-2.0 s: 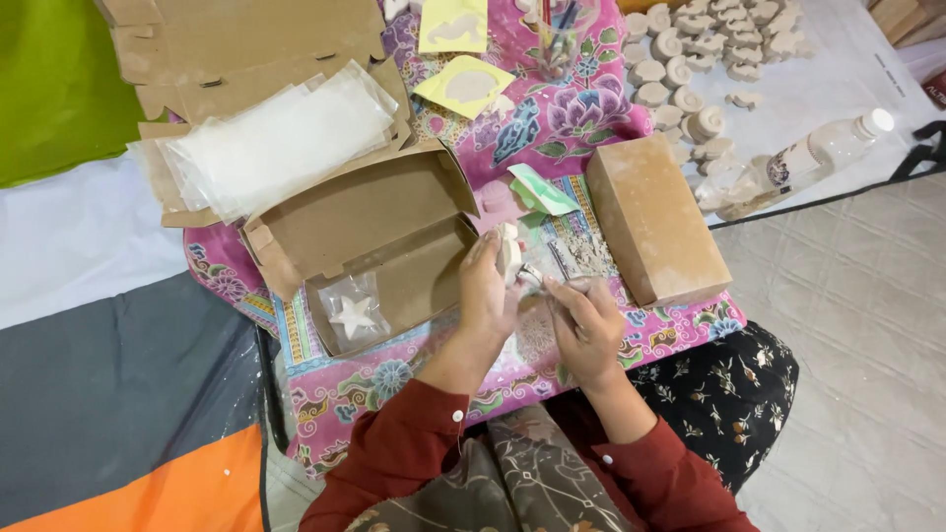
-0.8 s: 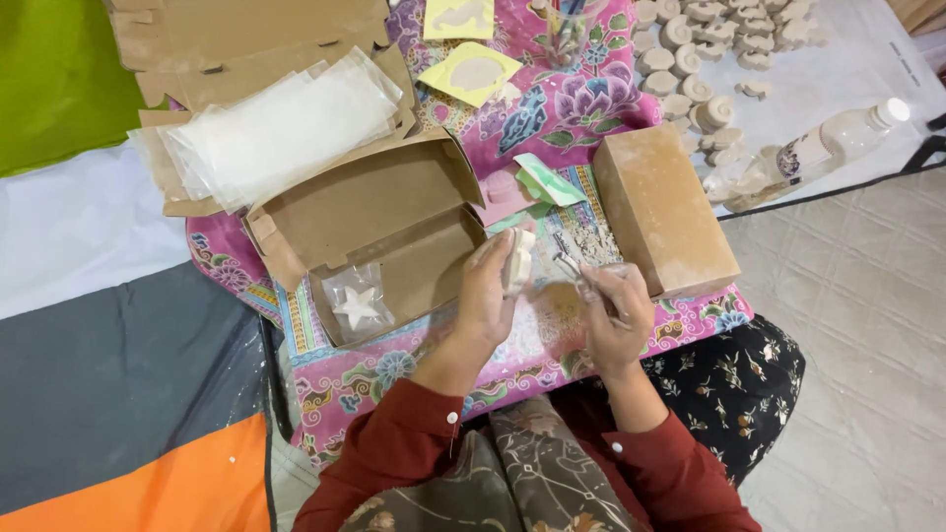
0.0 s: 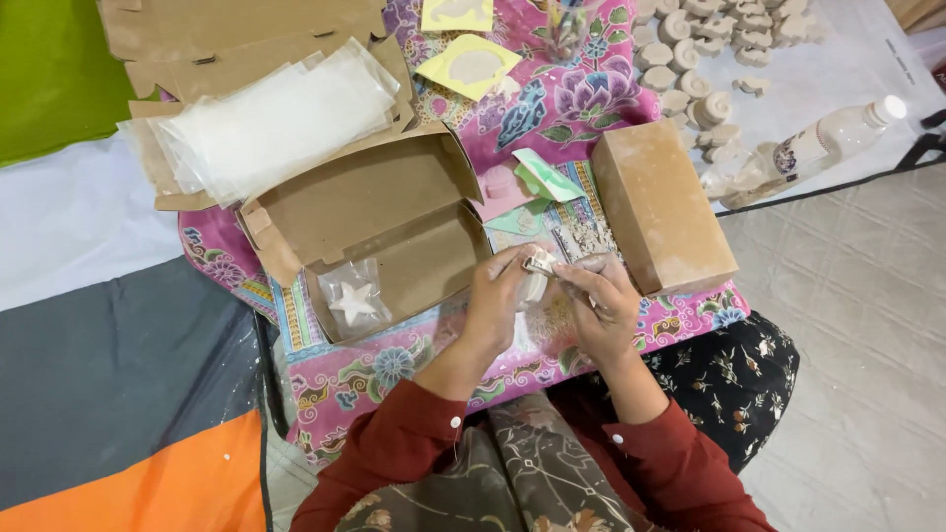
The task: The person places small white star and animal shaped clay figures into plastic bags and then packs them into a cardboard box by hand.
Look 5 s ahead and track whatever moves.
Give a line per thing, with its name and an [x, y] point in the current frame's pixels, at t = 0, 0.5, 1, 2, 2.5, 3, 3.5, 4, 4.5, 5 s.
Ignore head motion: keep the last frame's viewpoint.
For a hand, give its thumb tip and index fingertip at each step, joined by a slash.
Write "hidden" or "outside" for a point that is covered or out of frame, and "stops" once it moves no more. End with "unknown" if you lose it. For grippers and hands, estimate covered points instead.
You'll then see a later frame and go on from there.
white clay animal figure: [534, 282] [524, 277] [527, 286] [523, 282] [524, 284] [533, 295] [533, 294] [521, 291] [523, 295] [504, 277]
small toothbrush: [566, 279] [603, 290] [561, 286] [582, 255] [564, 275] [567, 277] [566, 277] [578, 281] [578, 286] [566, 292]
left hand: [536, 256]/[548, 251] [531, 252]/[542, 245] [531, 249]/[548, 248] [520, 259]/[534, 254] [525, 255]/[522, 256] [535, 274]/[527, 280] [535, 271]/[525, 277] [522, 263]/[510, 275] [535, 266]/[525, 272] [497, 248]/[505, 252]
right hand: [560, 275]/[555, 269] [590, 281]/[588, 274] [556, 283]/[553, 274] [577, 258]/[573, 245] [558, 270]/[559, 255] [555, 276]/[554, 265] [561, 279]/[557, 268] [569, 281]/[567, 269] [539, 295]/[549, 258] [564, 299]/[548, 263]

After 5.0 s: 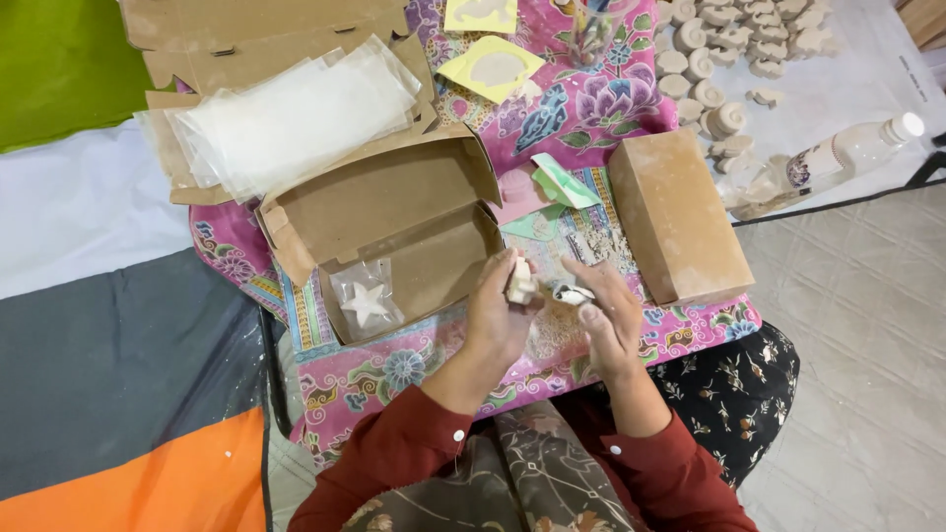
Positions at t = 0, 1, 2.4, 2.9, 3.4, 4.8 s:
white clay animal figure: [520, 281] [532, 294] [527, 281] [538, 273] [544, 288] [534, 277]
small toothbrush: [582, 299] [561, 300] [590, 287] [600, 280] [568, 280] [574, 282]
left hand: [515, 251]/[521, 256] [528, 248]/[534, 256] [534, 246]/[528, 250] [529, 248]/[538, 237] [540, 257]/[549, 250] [532, 239]/[541, 240]
right hand: [581, 305]/[565, 268] [557, 298]/[555, 289] [589, 291]/[588, 277] [601, 286]/[601, 266] [572, 284]/[570, 274] [574, 280]/[570, 279]

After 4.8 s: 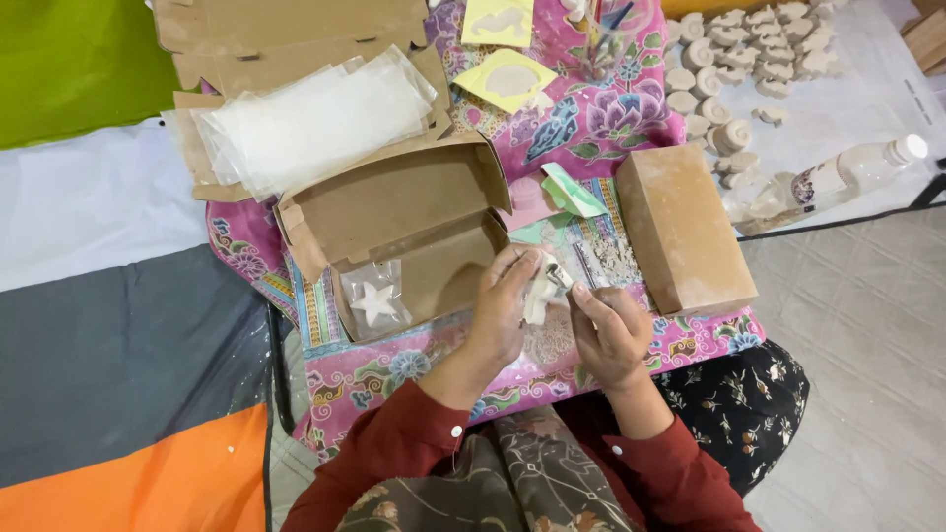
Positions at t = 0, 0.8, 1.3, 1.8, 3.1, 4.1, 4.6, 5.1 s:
white clay animal figure: [538, 290] [519, 279] [514, 283] [530, 298] [538, 301] [544, 304] [536, 292] [533, 286]
small toothbrush: [576, 296] [598, 305] [563, 297] [555, 298] [572, 303] [577, 297] [568, 296] [582, 287]
left hand: [537, 252]/[546, 254] [511, 249]/[525, 241] [515, 251]/[532, 246] [533, 267]/[552, 268] [537, 284]/[547, 291] [533, 282]/[557, 282] [528, 271]/[536, 243] [510, 258]/[542, 240]
right hand: [577, 294]/[574, 293] [590, 306]/[590, 299] [567, 300]/[560, 295] [561, 302]/[553, 299] [566, 309]/[569, 298] [570, 303]/[572, 289] [567, 301]/[569, 286] [575, 290]/[584, 269]

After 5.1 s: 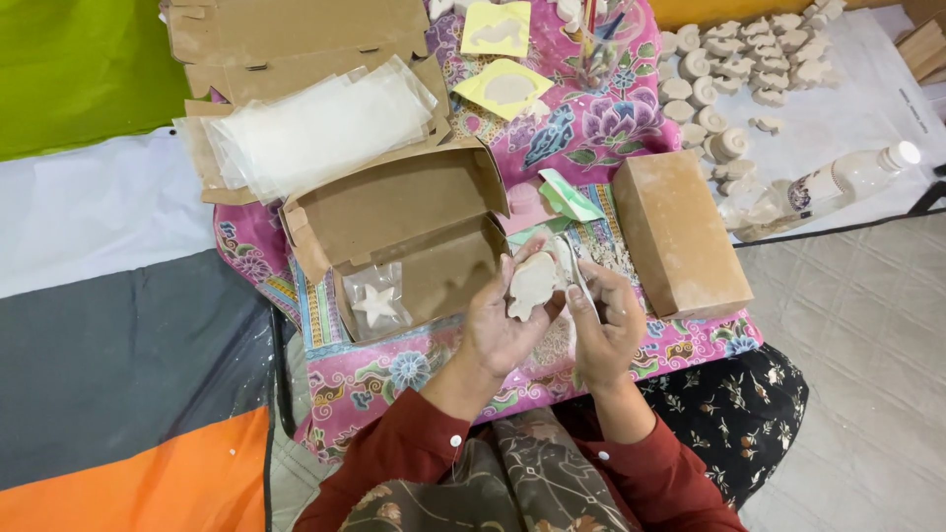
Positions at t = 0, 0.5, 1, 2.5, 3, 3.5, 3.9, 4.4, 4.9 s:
white clay animal figure: [532, 284] [527, 279] [555, 271] [546, 277] [549, 275] [540, 286] [524, 281] [538, 301] [528, 282]
small toothbrush: [581, 284] [558, 292] [568, 304] [583, 283] [549, 309] [571, 284] [595, 283] [565, 301] [571, 306]
left hand: [509, 255]/[541, 238] [505, 252]/[539, 241] [533, 241]/[564, 234] [531, 251]/[558, 244] [529, 261]/[557, 257] [522, 258]/[545, 256] [511, 248]/[537, 248] [537, 258]/[546, 275] [511, 251]/[541, 251]
right hand: [574, 287]/[583, 266] [550, 304]/[551, 291] [560, 304]/[563, 293] [577, 289]/[579, 275] [553, 308]/[551, 299] [562, 302]/[560, 289] [590, 292]/[597, 272] [570, 299]/[562, 290] [570, 310]/[567, 295]

